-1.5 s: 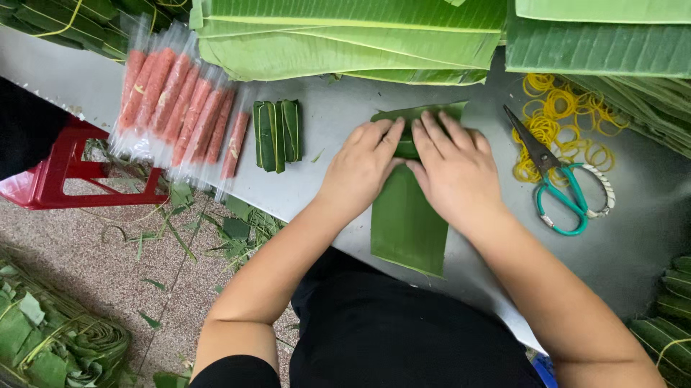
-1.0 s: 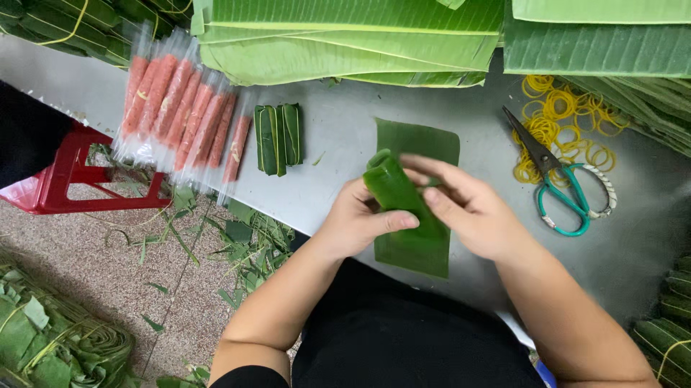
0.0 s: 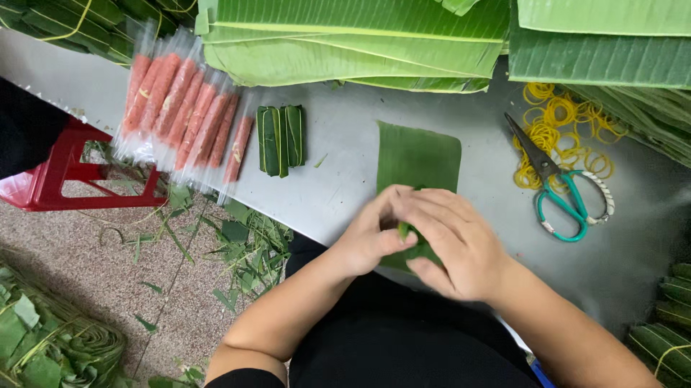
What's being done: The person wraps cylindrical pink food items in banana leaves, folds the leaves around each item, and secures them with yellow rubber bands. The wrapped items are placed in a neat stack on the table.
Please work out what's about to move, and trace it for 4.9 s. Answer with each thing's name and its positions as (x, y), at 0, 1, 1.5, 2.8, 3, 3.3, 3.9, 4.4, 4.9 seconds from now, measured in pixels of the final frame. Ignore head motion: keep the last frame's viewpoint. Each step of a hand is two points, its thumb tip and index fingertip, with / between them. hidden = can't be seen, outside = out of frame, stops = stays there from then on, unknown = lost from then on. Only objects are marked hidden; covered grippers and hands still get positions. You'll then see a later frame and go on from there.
rolled banana leaf parcel: (411, 237) (437, 243) (428, 245) (393, 200) (399, 202) (345, 169) (397, 215) (390, 246) (311, 139)
yellow rubber band: hidden hidden hidden (395, 209) (389, 210) (385, 215) (399, 220) (407, 246) hidden
left hand: (416, 239)/(423, 199) (416, 271)/(442, 207) (426, 286)/(426, 204) (401, 241)/(378, 154) (391, 248)/(395, 163) (343, 192)/(372, 148) (420, 252)/(379, 169) (383, 298)/(411, 197) (318, 190)/(324, 144)
right hand: (408, 256)/(404, 211) (446, 220)/(436, 216) (530, 125)/(536, 120) (425, 252)/(422, 251) (410, 252)/(414, 253) (424, 288)/(420, 276) (421, 242)/(399, 210) (427, 205)/(406, 206) (441, 58)/outside

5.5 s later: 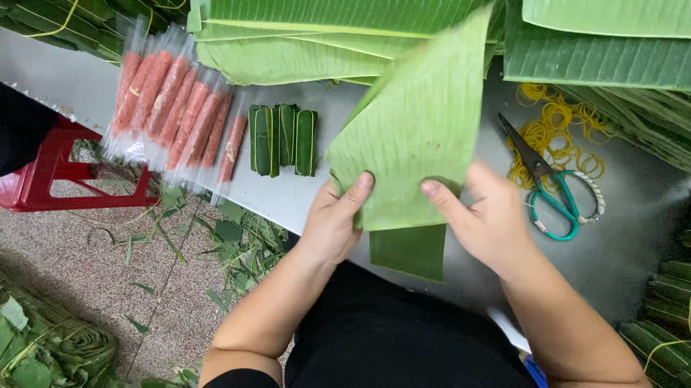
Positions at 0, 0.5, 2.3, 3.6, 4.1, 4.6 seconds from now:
light green banana leaf piece: (416, 138) (468, 114) (346, 171) (302, 159) (282, 199) (305, 187)
large banana leaf sheet: (345, 14) (345, 14) (468, 20) (442, 124) (640, 157) (448, 153)
torn banana leaf strip: hidden hidden hidden hidden (260, 130) (351, 123)
left hand: (362, 178)/(379, 164) (324, 196)/(336, 189) (336, 179)/(363, 138) (350, 158)/(357, 137) (239, 138)/(241, 124) (374, 196)/(371, 177)
right hand: (423, 191)/(432, 171) (450, 177)/(451, 166) outside (449, 193)/(443, 175) (583, 217)/(566, 244) (427, 223)/(427, 200)

